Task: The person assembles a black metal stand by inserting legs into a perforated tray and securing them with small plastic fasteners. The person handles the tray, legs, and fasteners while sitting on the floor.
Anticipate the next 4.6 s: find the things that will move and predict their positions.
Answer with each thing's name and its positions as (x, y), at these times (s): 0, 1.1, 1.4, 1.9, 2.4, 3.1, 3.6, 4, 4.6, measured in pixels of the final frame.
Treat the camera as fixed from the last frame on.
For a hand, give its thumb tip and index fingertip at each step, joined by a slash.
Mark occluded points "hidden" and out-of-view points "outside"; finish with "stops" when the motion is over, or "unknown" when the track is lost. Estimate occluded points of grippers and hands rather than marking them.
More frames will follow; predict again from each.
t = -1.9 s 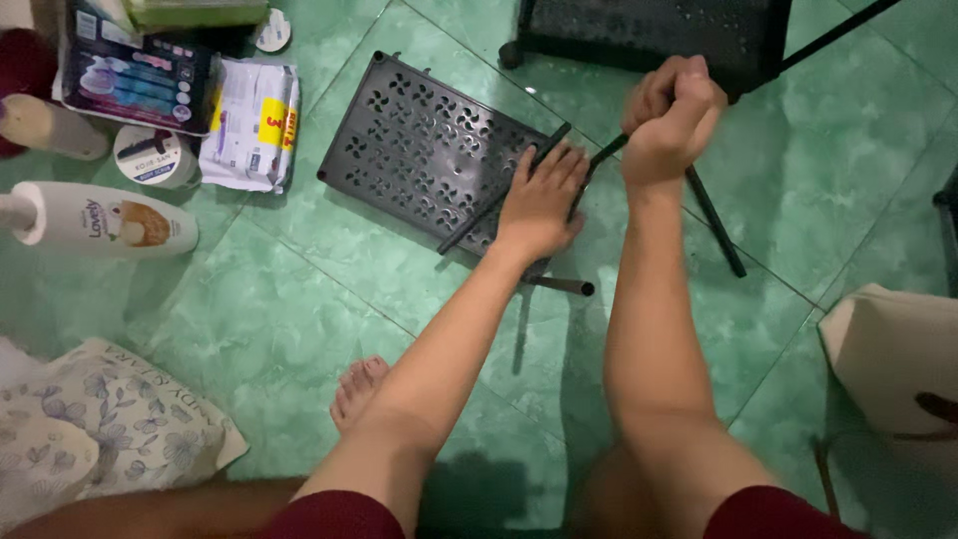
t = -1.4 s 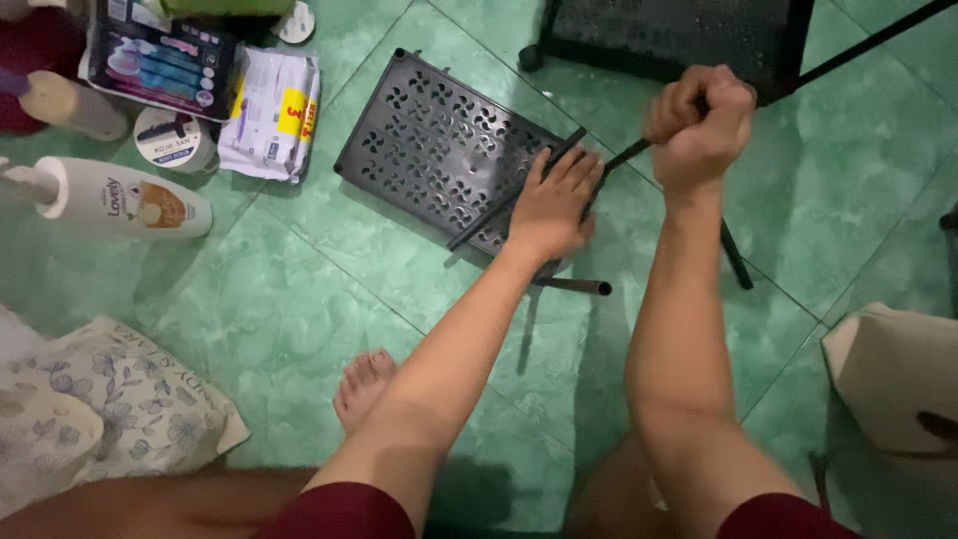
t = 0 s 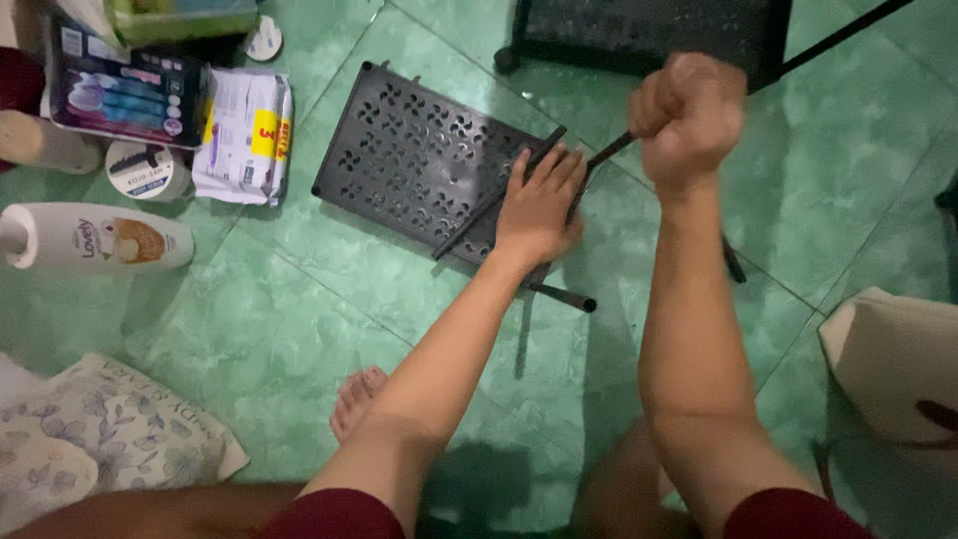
black perforated tray: (446, 172) (447, 174) (448, 173) (447, 174) (446, 170) (445, 175) (451, 178) (485, 171) (534, 155)
black metal leg tube: (500, 192) (501, 191) (501, 190) (501, 191) (499, 187) (481, 178) (309, 180) (341, 191) (379, 184)
black metal leg tube: (638, 132) (643, 104) (652, 101) (662, 119) (638, 182) (622, 176) (627, 176) (649, 83) (707, 33)
left hand: (573, 220)/(579, 160) (575, 219)/(580, 158) (574, 214)/(581, 156) (577, 213)/(583, 155) (576, 213)/(580, 153) (496, 180)/(490, 156) (337, 155)/(313, 160) (374, 162)/(341, 168) (419, 176)/(403, 185)
right hand: (693, 63)/(692, 117) (697, 75)/(664, 115) (693, 72)/(668, 118) (696, 74)/(671, 122) (696, 69)/(667, 110) (612, 132)/(631, 125) (610, 146)/(625, 131) (648, 74)/(656, 55) (713, 54)/(713, 43)

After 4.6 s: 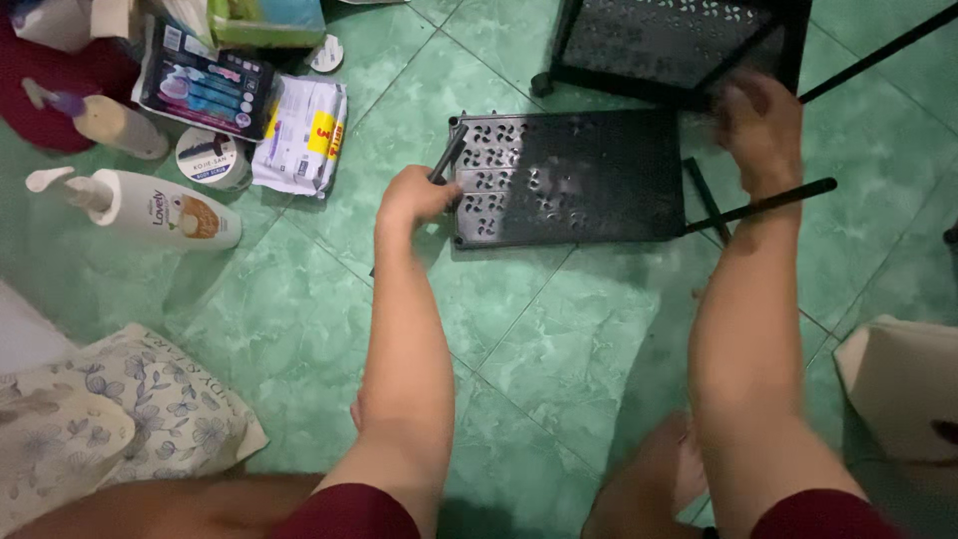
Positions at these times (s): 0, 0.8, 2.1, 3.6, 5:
black metal leg tube: (421, 198) (443, 135) (510, 180) (478, 135) (419, 159)
black metal leg tube: (713, 213) (874, 187) (713, 193) (523, 148) (647, 178)
black metal leg tube: (733, 63) (833, 74) stops
left hand: (458, 191)/(442, 200) (468, 119)/(483, 106) (548, 187)/(526, 218) (531, 161)/(525, 167) (466, 160)/(434, 164)
right hand: (732, 94)/(732, 85) (920, 193)/(875, 193) (955, 147)/(851, 196) (488, 218)/(502, 222) (663, 111)/(648, 123)

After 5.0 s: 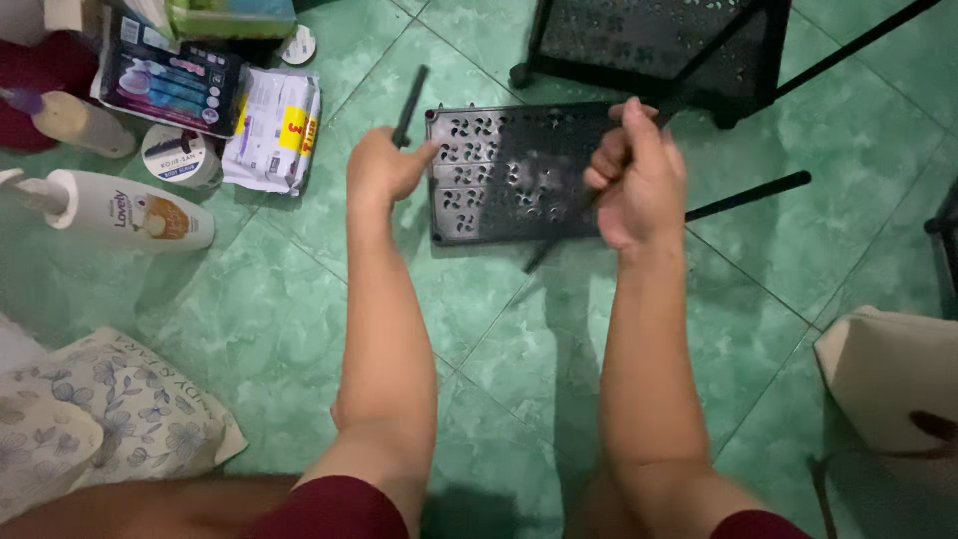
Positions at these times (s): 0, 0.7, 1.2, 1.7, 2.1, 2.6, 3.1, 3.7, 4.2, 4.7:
black perforated tray: (545, 172) (598, 171) (617, 174) stops
black metal leg tube: (394, 150) (478, 154) (494, 173) (491, 174) (495, 176) (481, 91) (530, 139) (524, 156) stops
black metal leg tube: (617, 168) (580, 199) (568, 192) (561, 192) (517, 207) (526, 201) hidden hidden hidden hidden
left hand: (442, 151)/(410, 155) (481, 201)/(484, 157) (501, 220)/(496, 185) (505, 220)/(494, 195) (496, 216)/(492, 189) (517, 94)/(495, 69) (589, 111)/(553, 128) (597, 154)/(565, 132) (588, 169)/(569, 133) (572, 174)/(569, 137)
right hand: (635, 99)/(621, 112) (661, 117)/(624, 171) (593, 142)/(560, 184) (575, 147)/(549, 188) (490, 177)/(493, 213) (503, 175)/(502, 219) (489, 219)/(490, 191) (492, 230)/(492, 206) stops

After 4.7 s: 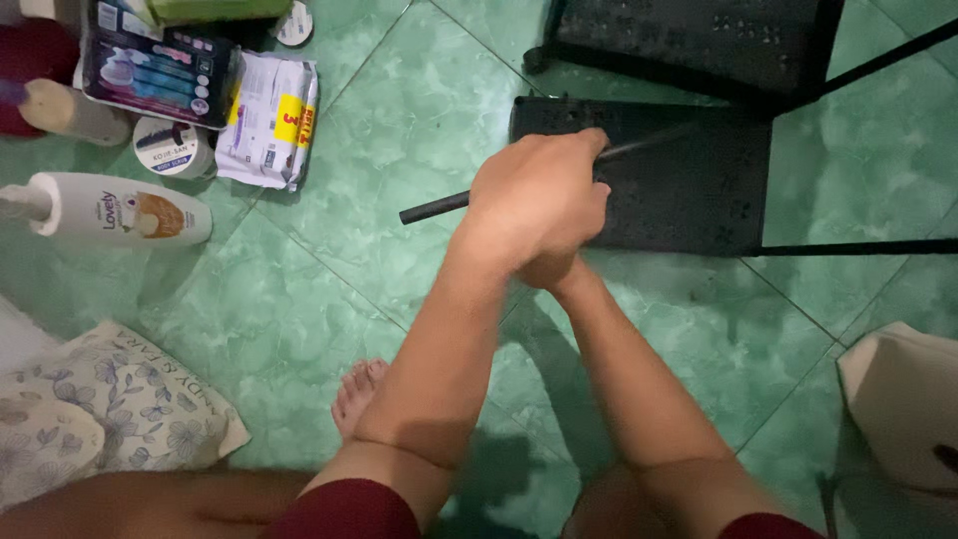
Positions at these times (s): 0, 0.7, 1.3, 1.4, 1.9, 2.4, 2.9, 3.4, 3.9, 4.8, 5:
black perforated tray: (641, 177) (641, 177) (641, 177) (641, 177) (641, 177) (652, 192) (654, 196) (640, 191) (581, 218) (543, 174) (548, 175)
black metal leg tube: (545, 175) (543, 180) (549, 178) (549, 178) (545, 184) (568, 128) (453, 118) (497, 158) (471, 122) (408, 117) (411, 123)
black metal leg tube: hidden hidden hidden hidden hidden hidden (596, 203) (675, 191) (635, 251) (551, 272) (544, 269)
left hand: (592, 193)/(591, 148) (571, 202)/(589, 161) (570, 201)/(588, 163) (572, 198)/(591, 156) (562, 200)/(583, 162) (642, 131)/(592, 121) (498, 117)/(481, 130) (547, 139)/(534, 163) (519, 99)/(509, 108) (448, 94)/(438, 106) (447, 95)/(440, 108)
right hand: (501, 233)/(500, 213) (500, 229)/(499, 211) (499, 228)/(496, 211) (499, 228)/(495, 212) (497, 224)/(493, 210) (497, 206)/(503, 207) (582, 160)/(556, 207) (678, 146)/(616, 198) (571, 206)/(546, 249) (519, 232)/(482, 252) (573, 245)/(517, 230)

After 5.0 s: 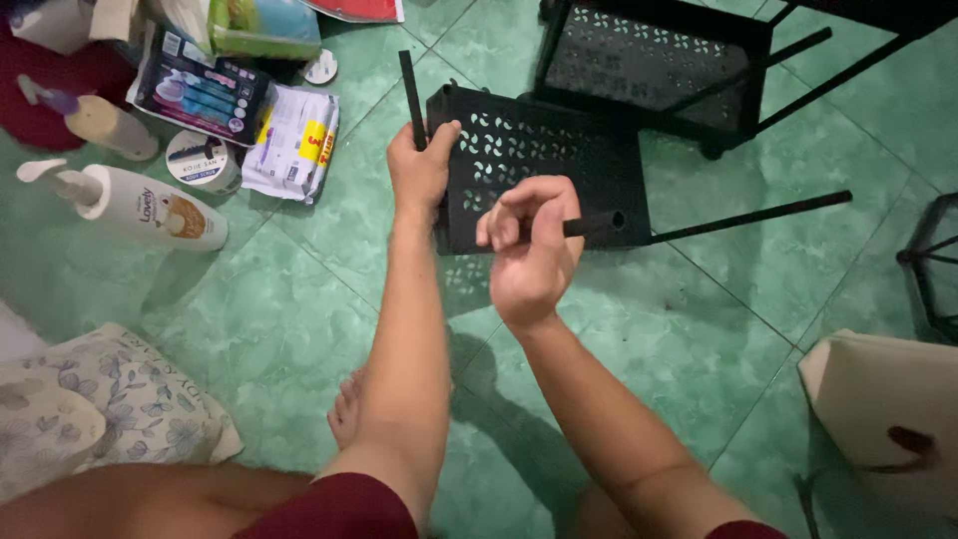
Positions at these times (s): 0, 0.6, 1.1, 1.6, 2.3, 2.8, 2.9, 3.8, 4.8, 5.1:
black perforated tray: (539, 171) (549, 198) (565, 202) (577, 203) (585, 208) stops
black metal leg tube: (421, 144) (430, 164) (446, 175) (456, 184) (464, 181) (459, 208) stops
black metal leg tube: (539, 232) (510, 243) (512, 238) (488, 249) (493, 260) (493, 259) (496, 263) (497, 263) (495, 259) (493, 256)
left hand: (452, 121)/(445, 133) (457, 135)/(449, 164) (474, 147)/(461, 176) (484, 163)/(473, 183) (504, 162)/(464, 173) (517, 198)/(469, 185) (518, 200)/(470, 186) (510, 190)/(473, 183) stops
right hand: (561, 208)/(516, 204) (498, 210)/(492, 259) (496, 208)/(501, 258) (457, 239)/(480, 264) (476, 247)/(475, 260) (474, 234)/(484, 269) (471, 236)/(487, 271) (477, 233)/(481, 264) (466, 238)/(488, 270) (462, 277)/(503, 270)

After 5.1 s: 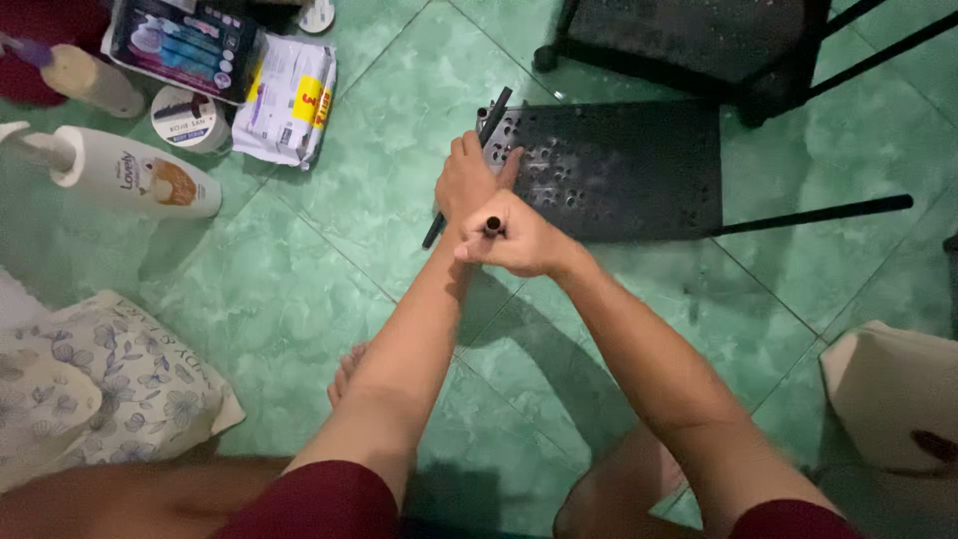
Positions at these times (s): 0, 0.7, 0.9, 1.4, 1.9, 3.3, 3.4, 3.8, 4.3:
black metal leg tube: (467, 168) (466, 166) (463, 164) (446, 127) (544, 160) (587, 99) (571, 91) (531, 84) (507, 176)
black metal leg tube: (493, 229) (496, 232) (502, 208) (614, 167) (635, 166) (721, 158) (706, 160) (653, 180) (656, 173)
left hand: (521, 152)/(477, 140) (518, 153)/(476, 141) (509, 153)/(473, 142) (474, 88)/(480, 101) (554, 184)/(601, 114) (435, 61)/(466, 60) (411, 40)/(447, 51) (380, 34)/(436, 67) (500, 32)/(498, 105)
right hand: (458, 251)/(504, 244) (451, 233)/(494, 242) (469, 236)/(498, 235) (617, 108)/(614, 87) (598, 120)/(607, 82) (757, 80)/(719, 101) (731, 83)/(699, 98) (654, 114)/(636, 106) (693, 87)/(660, 95)

